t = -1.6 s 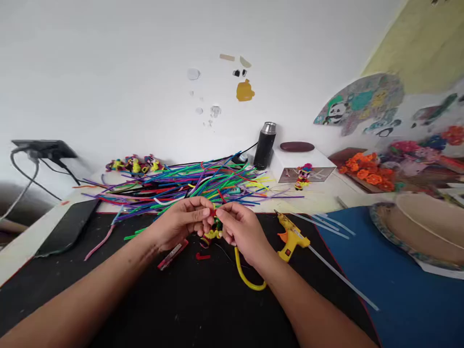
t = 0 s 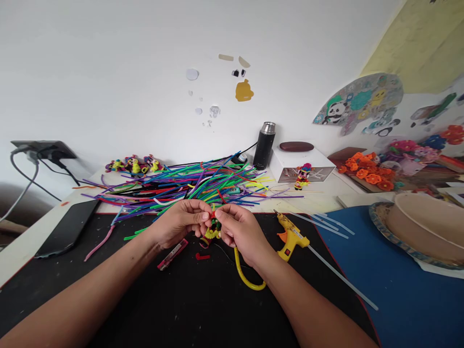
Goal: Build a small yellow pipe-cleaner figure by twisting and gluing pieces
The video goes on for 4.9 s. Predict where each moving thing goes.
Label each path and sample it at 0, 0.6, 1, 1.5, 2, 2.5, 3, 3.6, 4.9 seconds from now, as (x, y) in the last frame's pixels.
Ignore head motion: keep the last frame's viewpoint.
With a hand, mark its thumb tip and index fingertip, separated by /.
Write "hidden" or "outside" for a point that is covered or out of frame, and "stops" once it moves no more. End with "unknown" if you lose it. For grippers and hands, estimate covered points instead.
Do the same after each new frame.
right hand: (213, 209)/(218, 216) (214, 208)/(218, 215) (215, 209)/(218, 215) (214, 209)/(216, 216) (213, 211)/(215, 217) (213, 217)/(215, 221) (214, 219)/(215, 224) (213, 217)/(216, 220) (215, 206)/(218, 213)

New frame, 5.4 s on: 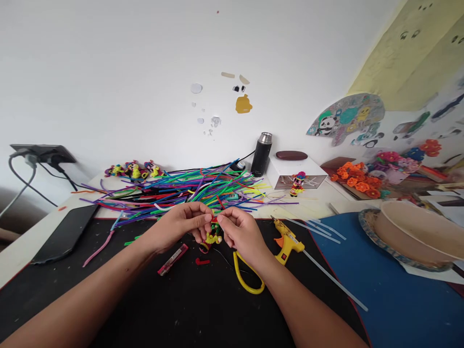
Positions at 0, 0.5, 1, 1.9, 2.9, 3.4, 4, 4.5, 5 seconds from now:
red lighter: (173, 259) (173, 259) (173, 259) (173, 259) (165, 268) (160, 258) (213, 216) (219, 213) (227, 216)
small red pipe-cleaner piece: (215, 219) (215, 216) (214, 218) (212, 215) (177, 190) (179, 186) (198, 196) (203, 201) (205, 202)
left hand: (216, 217)/(213, 221) (218, 217)/(213, 221) (218, 220)/(213, 226) (214, 214)/(208, 221) (179, 194)/(178, 202) (182, 188)/(178, 198) (200, 197)/(194, 205) (207, 202)/(199, 209) (207, 204)/(200, 211)
right hand: (216, 215)/(219, 220) (214, 217)/(217, 222) (214, 216)/(217, 221) (216, 214)/(220, 221) (175, 271)/(172, 259) (155, 272)/(165, 263) (207, 217)/(209, 219) (214, 208)/(217, 217) (227, 196)/(214, 218)

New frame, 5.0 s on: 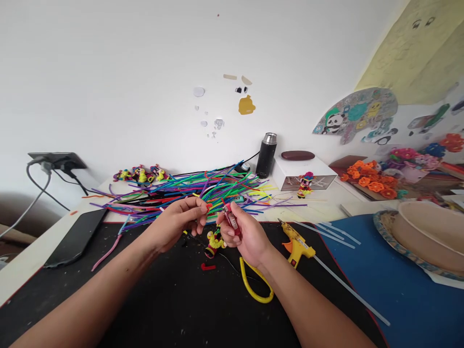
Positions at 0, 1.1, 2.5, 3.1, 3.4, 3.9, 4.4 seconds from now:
red lighter: (232, 219) hidden (222, 226) (215, 224) (223, 216) (226, 212) (187, 265)
small red pipe-cleaner piece: (209, 206) (210, 208) (215, 216) (213, 213) (213, 212) (214, 212) (204, 199)
left hand: (211, 208)/(205, 214) (211, 209)/(207, 216) (217, 217)/(211, 223) (215, 214)/(209, 221) (215, 213)/(208, 220) (216, 212)/(210, 219) (207, 200)/(199, 207)
right hand: (231, 199)/(219, 222) (215, 217)/(218, 238) (210, 226)/(220, 239) (209, 222)/(220, 238) (213, 216)/(219, 226) (218, 211)/(224, 219) (175, 271)/(177, 265)

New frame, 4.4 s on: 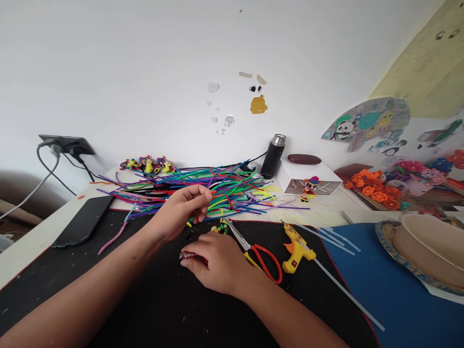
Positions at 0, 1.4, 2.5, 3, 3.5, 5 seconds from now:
red lighter: (191, 256) (181, 266) stops
small red pipe-cleaner piece: (213, 194) (222, 209) (219, 207) (222, 210) (221, 214) (218, 219)
left hand: (216, 195)/(207, 201) (226, 210)/(219, 213) (223, 206)/(215, 212) (224, 207)/(217, 213) (226, 214)/(218, 219) (224, 222)/(214, 224)
right hand: (179, 261)/(181, 256) (223, 212)/(223, 217) (230, 204)/(229, 211) (224, 211)/(224, 214) (222, 219)/(225, 222) (219, 224)/(220, 226)

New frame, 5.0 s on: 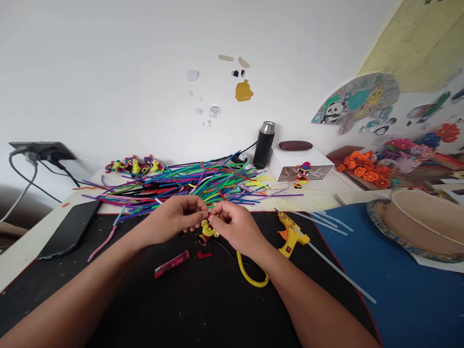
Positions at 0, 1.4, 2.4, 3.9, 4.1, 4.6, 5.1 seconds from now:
small red pipe-cleaner piece: (208, 214) (210, 211) (210, 218) (209, 206) (210, 207) (211, 207) (213, 205)
left hand: (213, 216)/(205, 219) (212, 215)/(208, 213) (211, 221)/(210, 223) (213, 204)/(208, 209) (214, 206)/(208, 211) (216, 208)/(209, 214) (211, 200)/(205, 212)
right hand: (209, 219)/(211, 221) (210, 209)/(214, 214) (209, 214)/(212, 219) (210, 210)/(213, 214) (210, 210)/(212, 215) (211, 210)/(213, 214) (213, 206)/(216, 212)

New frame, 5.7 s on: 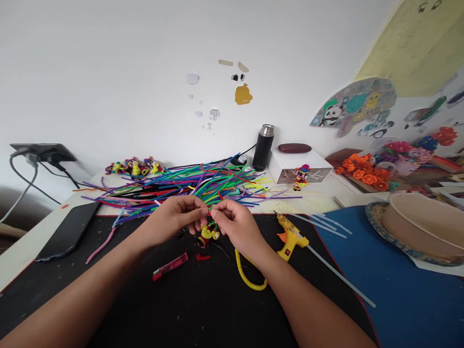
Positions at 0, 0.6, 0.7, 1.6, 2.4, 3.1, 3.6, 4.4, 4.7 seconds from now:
small red pipe-cleaner piece: (210, 210) (210, 208) (210, 208) (210, 211) (209, 213) (219, 208) (218, 208) (215, 211) (214, 210)
left hand: (215, 210)/(208, 217) (211, 205)/(205, 213) (212, 205)/(206, 214) (214, 206)/(207, 215) (209, 199)/(205, 205) (202, 195)/(199, 202) (204, 199)/(201, 205) (214, 210)/(213, 216) (214, 210)/(212, 217)
right hand: (210, 212)/(213, 215) (211, 205)/(213, 211) (211, 207)/(213, 211) (213, 208)/(214, 211) (211, 211)/(213, 214) (220, 206)/(224, 210) (219, 207)/(223, 210) (216, 210)/(218, 212) (215, 211)/(217, 214)

